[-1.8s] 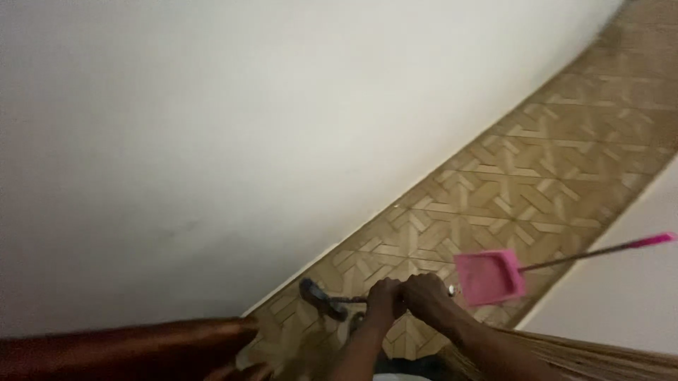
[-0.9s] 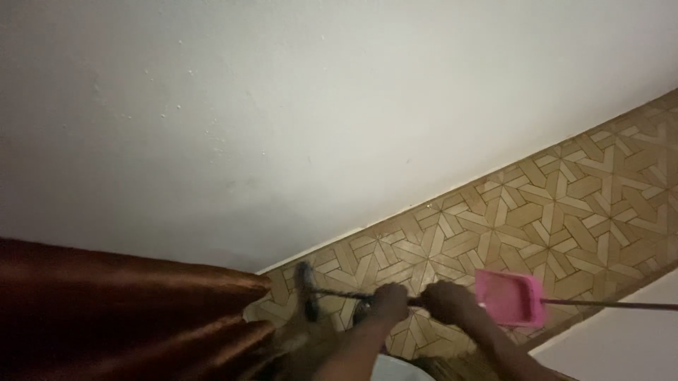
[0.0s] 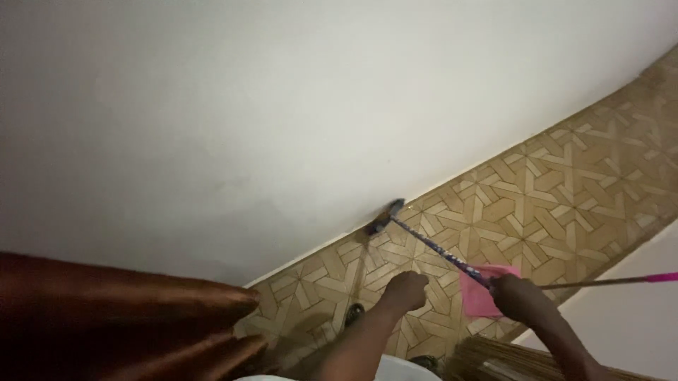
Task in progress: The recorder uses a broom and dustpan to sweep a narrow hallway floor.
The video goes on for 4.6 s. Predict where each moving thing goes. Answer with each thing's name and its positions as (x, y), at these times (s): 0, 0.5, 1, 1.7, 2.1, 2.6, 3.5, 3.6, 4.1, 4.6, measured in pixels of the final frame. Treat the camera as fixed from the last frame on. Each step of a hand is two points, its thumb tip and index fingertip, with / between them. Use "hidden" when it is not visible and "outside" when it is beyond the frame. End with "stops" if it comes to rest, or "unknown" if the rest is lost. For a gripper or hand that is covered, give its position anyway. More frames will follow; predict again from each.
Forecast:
blue broom with patterned handle: (436, 249) (424, 252) (409, 256) (435, 243) (474, 225) (517, 216) (466, 229) (481, 227) (457, 222) (476, 215)
left hand: (420, 295)/(423, 284) (436, 292)/(441, 268) (471, 296)/(473, 292) (478, 277)/(489, 252) (501, 263)/(510, 242) (507, 255)/(517, 234) (477, 264)/(491, 250) (480, 266)/(490, 253) (486, 265)/(503, 237) (483, 266)/(505, 249)
right hand: (495, 292)/(493, 294) (481, 292)/(478, 298) (486, 291)/(483, 295) (504, 285)/(502, 287) (538, 267)/(543, 278) (544, 265)/(550, 271) (527, 272)/(526, 279) (528, 270)/(534, 279) (505, 266)/(516, 272) (508, 261)/(519, 268)

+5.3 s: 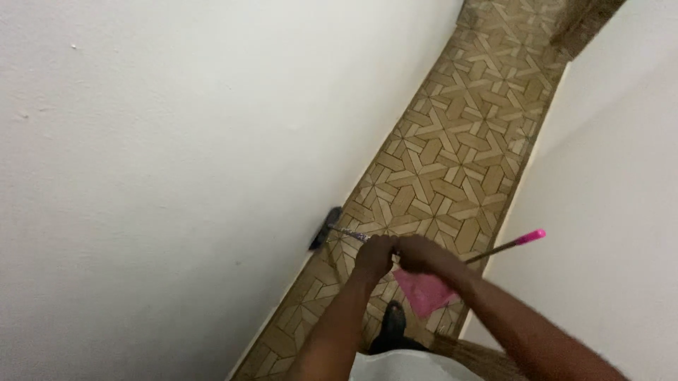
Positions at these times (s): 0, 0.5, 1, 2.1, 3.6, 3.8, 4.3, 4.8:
blue broom with patterned handle: (353, 234) (352, 273) (350, 276) (358, 271) (324, 252) (337, 237) (368, 224) (395, 206)
left hand: (387, 256)/(394, 250) (393, 269)/(397, 266) (385, 268)/(384, 261) (389, 265)/(389, 262) (370, 251)/(367, 250) (374, 239)/(377, 236) (407, 214)/(407, 215) (428, 202)/(428, 203)
right hand: (404, 259)/(395, 252) (420, 267)/(421, 271) (405, 254)/(406, 243) (414, 241)/(406, 245) (386, 237)/(383, 241) (386, 219)/(385, 226) (420, 198)/(418, 204) (446, 180)/(443, 186)

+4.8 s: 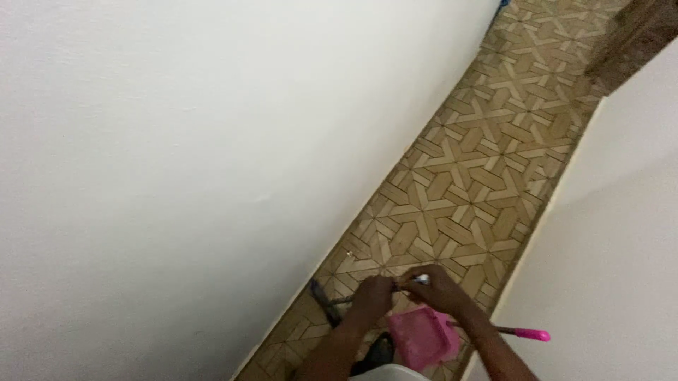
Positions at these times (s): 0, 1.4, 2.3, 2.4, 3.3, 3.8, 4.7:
blue broom with patterned handle: (347, 300) (351, 289) (406, 282) (391, 300) (399, 309) (393, 309) (400, 329)
pink long-handled dustpan: (424, 337) (424, 337) (424, 337) (424, 337) (405, 344) (410, 343) (368, 363)
left hand: (387, 292)/(388, 291) (392, 303)/(395, 305) (411, 311)/(418, 312) (421, 321)/(425, 317) (399, 317)/(406, 317) (392, 312)/(389, 312) (401, 337)/(400, 331)
right hand: (402, 283)/(400, 285) (393, 299)/(398, 301) (406, 325)/(407, 320) (415, 326)/(418, 324) (481, 350)/(488, 343) (477, 353)/(485, 351) outside

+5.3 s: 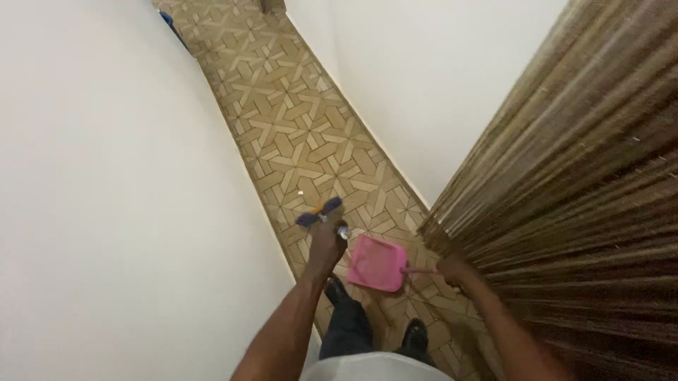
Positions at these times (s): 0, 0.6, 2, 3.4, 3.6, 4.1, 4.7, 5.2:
blue broom with patterned handle: (327, 218) (331, 320) (448, 341) (455, 296) (476, 259) (413, 274) (396, 254) (407, 230)
pink long-handled dustpan: (377, 264) (350, 306) (370, 327) stops
left hand: (341, 231)/(343, 222) (348, 339)/(351, 328) (448, 348)/(443, 337) (487, 273)/(482, 266) (482, 266)/(478, 266) (449, 243)/(443, 241) (435, 231)/(431, 229) (446, 219)/(448, 219)
right hand: (436, 276)/(444, 285) (380, 350)/(386, 358) (445, 371)/(440, 351) (491, 257)/(495, 264) (468, 238)/(476, 248) (431, 208)/(438, 219) (423, 198)/(428, 210) (437, 205)/(443, 214)

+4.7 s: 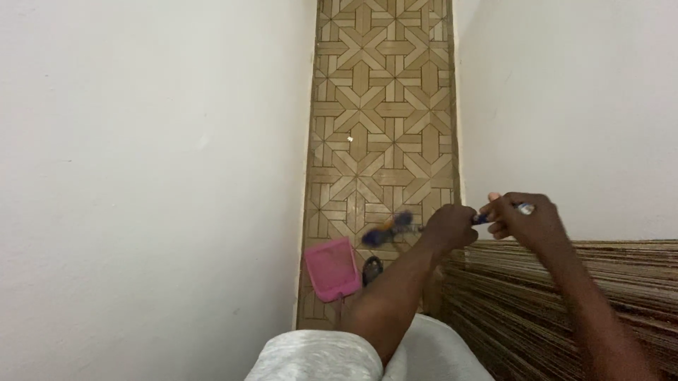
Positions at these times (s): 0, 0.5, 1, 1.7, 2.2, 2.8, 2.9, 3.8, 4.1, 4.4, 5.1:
blue broom with patterned handle: (417, 230) (445, 215) (478, 217) (513, 184) (471, 144) (431, 106) (444, 96) (471, 93) (461, 66) (477, 68) (513, 116)
left hand: (470, 235)/(467, 231) (492, 232)/(492, 232) (518, 236)/(520, 232) (545, 184)/(542, 182) (518, 151)/(510, 149) (489, 111)/(481, 112) (492, 110)/(486, 108) (510, 118)/(505, 114) (490, 96)/(488, 91) (512, 82)/(512, 81) (545, 142)/(544, 141)
right hand: (494, 197)/(487, 211) (501, 213)/(495, 226) (533, 217)/(526, 219) (563, 132)/(559, 155) (546, 89)/(539, 113) (546, 35)/(540, 60) (551, 37)/(541, 63) (566, 49)/(550, 76) (537, 38)/(526, 55) (540, 40)/(540, 60) (611, 85)/(614, 110)

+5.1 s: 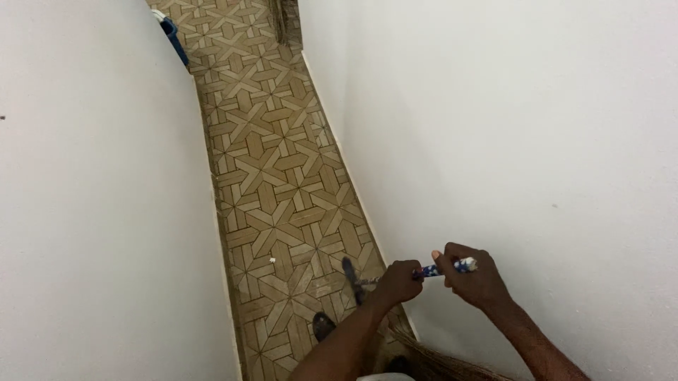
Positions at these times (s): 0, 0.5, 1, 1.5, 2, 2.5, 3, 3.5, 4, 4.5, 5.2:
blue broom with patterned handle: (376, 282) (420, 314) (416, 301) (422, 280) (397, 262) (405, 242) (402, 225) (397, 213) (346, 242) (342, 269) (379, 315)
left hand: (419, 282)/(418, 280) (438, 314)/(432, 312) (432, 297)/(428, 297) (423, 280)/(420, 283) (418, 269)/(416, 271) (402, 250)/(397, 254) (407, 235)/(401, 241) (398, 224)/(396, 225) (378, 245)/(376, 248) (348, 278)/(343, 284) (388, 320)/(387, 322)
right hand: (434, 254)/(447, 275) (444, 284)/(462, 309) (429, 274)/(441, 292) (439, 270)/(451, 286) (435, 269)/(443, 281) (417, 219)/(428, 232) (407, 200)/(417, 209) (408, 198)/(416, 207) (379, 245)/(383, 227) (361, 307)/(370, 272) (366, 316)/(378, 326)

